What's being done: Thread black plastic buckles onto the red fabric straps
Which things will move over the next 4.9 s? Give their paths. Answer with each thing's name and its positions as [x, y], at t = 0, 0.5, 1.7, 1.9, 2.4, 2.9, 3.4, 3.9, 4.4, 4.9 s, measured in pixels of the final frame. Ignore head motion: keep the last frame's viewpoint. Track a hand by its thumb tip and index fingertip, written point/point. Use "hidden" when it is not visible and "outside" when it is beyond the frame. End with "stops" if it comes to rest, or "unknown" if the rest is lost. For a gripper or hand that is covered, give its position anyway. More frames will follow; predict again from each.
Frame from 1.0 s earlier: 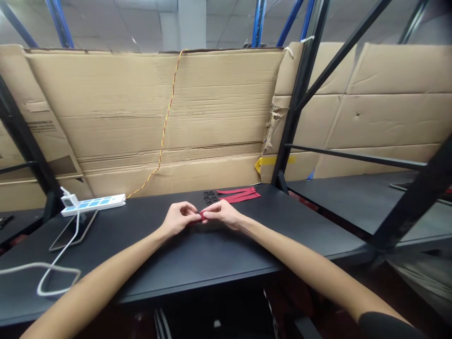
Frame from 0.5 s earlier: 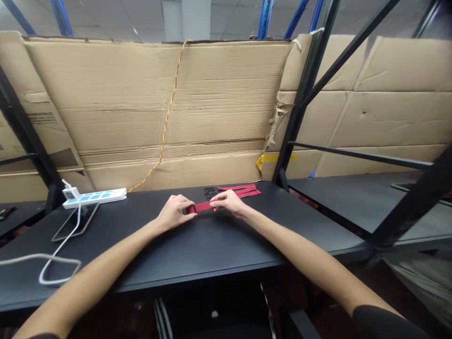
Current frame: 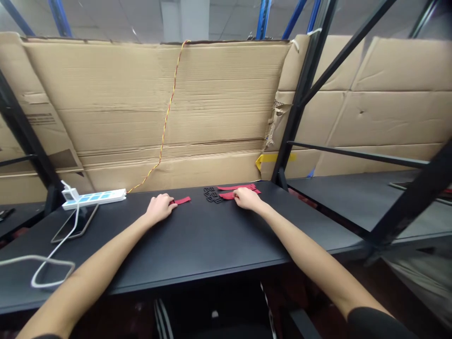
red fabric strap: [232, 196] [202, 214] [199, 217] [199, 216] [202, 218] [197, 219] [201, 209] [199, 210] [195, 208] [207, 216]
black plastic buckle: hidden [216, 198] [213, 213] [210, 212] [205, 215] [204, 211] [201, 209] [201, 211] [197, 207] [218, 211]
left hand: [176, 204]/[174, 203] [202, 221]/[203, 219] [201, 218]/[201, 220] [201, 217]/[200, 219] [205, 220]/[203, 223] [203, 211]/[203, 210] [203, 210]/[199, 209] [206, 219]/[203, 209] [202, 214]/[202, 203] [200, 218]/[202, 220]
right hand: [237, 199]/[235, 201] [220, 203]/[215, 201] [214, 222]/[212, 217] [209, 218]/[207, 212] [207, 218]/[203, 214] [205, 213]/[202, 210] [203, 212]/[199, 208] [206, 213]/[206, 205] [207, 210]/[211, 202] [221, 201]/[220, 197]

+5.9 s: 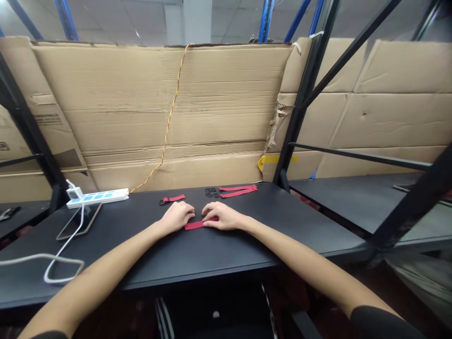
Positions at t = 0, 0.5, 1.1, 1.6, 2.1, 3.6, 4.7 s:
red fabric strap: [197, 225] [204, 224] [205, 218] [203, 217] [198, 209] [208, 215] [209, 213]
black plastic buckle: [231, 212] [237, 212] hidden hidden hidden [214, 215] [213, 212]
left hand: [195, 215]/[196, 219] [190, 213]/[195, 207] [196, 215]/[199, 211] [204, 224]/[205, 215] [187, 198]/[182, 202] [204, 214]/[203, 216] [206, 214]/[198, 210]
right hand: [205, 226]/[202, 225] [205, 226]/[203, 221] [204, 215]/[207, 221] [206, 215]/[208, 221] [210, 219]/[211, 215] [202, 227]/[198, 216] [206, 226]/[201, 212]

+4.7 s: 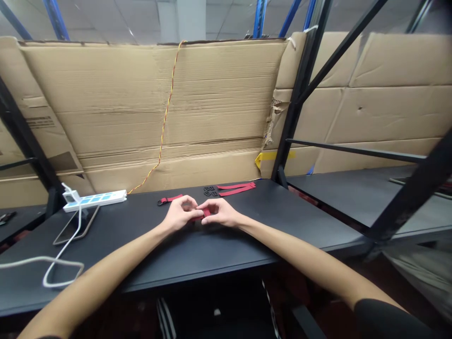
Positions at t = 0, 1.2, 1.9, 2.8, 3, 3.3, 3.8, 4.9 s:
red fabric strap: [206, 213] [196, 211] [190, 207] [180, 204] stops
red fabric strap: [237, 190] [237, 190] [237, 191] [193, 217] [185, 223] [178, 223] [178, 223] [182, 222]
black plastic buckle: [210, 211] [201, 208] hidden [174, 205] stops
black plastic buckle: hidden hidden hidden [212, 203] [211, 206] [212, 206] [213, 207] [203, 214]
left hand: [204, 213]/[196, 209] [206, 216]/[203, 206] [186, 210]/[186, 211] [200, 221]/[200, 220] [202, 224]/[196, 225] [198, 222]/[202, 217] [198, 221]/[201, 221] [203, 216]/[203, 218]
right hand: [204, 225]/[198, 212] [205, 210]/[203, 204] [222, 198]/[220, 197] [213, 206]/[209, 206] [212, 209]/[209, 211] [213, 212]/[208, 205] [214, 212]/[215, 208] [208, 218]/[206, 216]

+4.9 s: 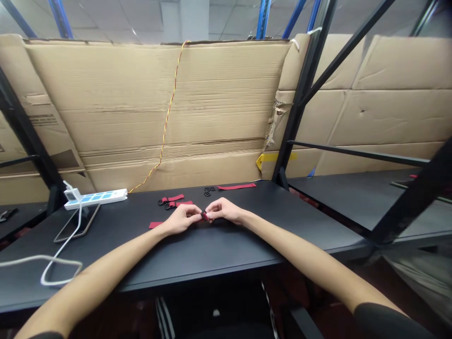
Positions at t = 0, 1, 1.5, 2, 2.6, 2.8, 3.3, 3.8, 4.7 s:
red fabric strap: [182, 221] [199, 205] [199, 212] [193, 211] [208, 218] [205, 221] [202, 223] [200, 224] [216, 216]
black plastic buckle: [204, 214] [201, 208] [202, 212] [199, 210] hidden hidden hidden hidden [245, 216]
black plastic buckle: hidden hidden hidden hidden [211, 195] [206, 199] [200, 204] [196, 212] [194, 206]
left hand: [204, 216]/[204, 218] [201, 209]/[200, 208] [208, 222]/[206, 209] [205, 217]/[204, 205] [202, 219]/[205, 221] [201, 217]/[204, 216] [196, 214]/[198, 209] [197, 217]/[199, 214] [197, 207]/[193, 206]
right hand: [208, 218]/[207, 216] [204, 212]/[201, 212] [207, 217]/[206, 213] [207, 212]/[207, 209] [214, 200]/[213, 195] [206, 206]/[203, 200] [204, 214]/[199, 207] [203, 223]/[198, 222] [204, 215]/[204, 214]

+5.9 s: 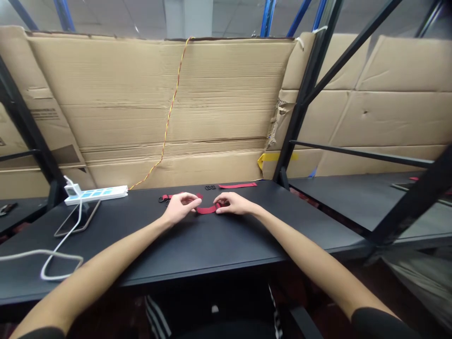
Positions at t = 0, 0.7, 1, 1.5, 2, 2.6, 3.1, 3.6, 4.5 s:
red fabric strap: [206, 210] [207, 209] [208, 212] [202, 210] [206, 209] [206, 211] [201, 208] [196, 209] [181, 200]
red fabric strap: [238, 186] [238, 186] [238, 186] [238, 186] [238, 186] [238, 186] [238, 186] [238, 186] [198, 208]
black plastic buckle: [218, 204] [212, 209] [211, 212] [205, 208] [204, 208] [203, 209] [193, 211] hidden hidden
black plastic buckle: [196, 208] hidden hidden hidden hidden hidden hidden hidden [167, 204]
left hand: [200, 202]/[196, 203] [201, 212]/[199, 219] [204, 213]/[200, 220] [205, 209]/[201, 213] [205, 211]/[200, 211] [205, 210]/[199, 209] [203, 214]/[203, 206] [193, 211]/[192, 213] [203, 218]/[198, 222]
right hand: [217, 213]/[214, 206] [202, 221]/[201, 208] [203, 225]/[201, 211] [207, 210]/[200, 205] [209, 212]/[204, 209] [208, 212]/[201, 210] [211, 207]/[210, 207] [227, 190]/[227, 188] [214, 195]/[212, 195]

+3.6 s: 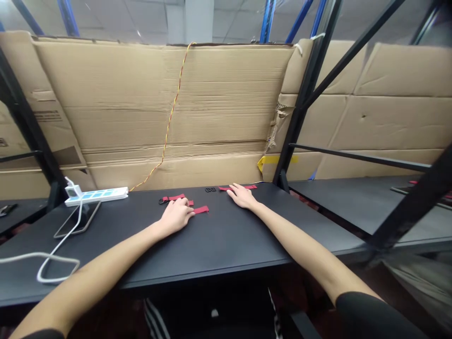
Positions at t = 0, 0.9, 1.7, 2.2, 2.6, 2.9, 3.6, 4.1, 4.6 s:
red fabric strap: [197, 211] [182, 201] [182, 201] [182, 201] [182, 201] [182, 201] hidden hidden hidden
red fabric strap: [238, 188] [199, 210] [193, 215] [196, 210] [197, 212] [197, 214] [191, 218] [198, 209] [197, 207]
black plastic buckle: [213, 189] [212, 193] [214, 201] [203, 206] stops
left hand: [194, 213]/[192, 215] [203, 219]/[198, 224] [193, 217]/[195, 215] [198, 209]/[196, 215] [200, 211]/[198, 216] [201, 208]/[201, 211] [199, 204]/[199, 205] [199, 205]/[198, 206] [205, 215]/[202, 204]
right hand: [228, 192]/[228, 190] [214, 197]/[212, 197] [214, 204]/[213, 202] [205, 207]/[204, 204] [205, 208]/[205, 206] [204, 209]/[204, 210] [202, 208]/[198, 206] [203, 208]/[198, 206] [204, 211]/[203, 209]

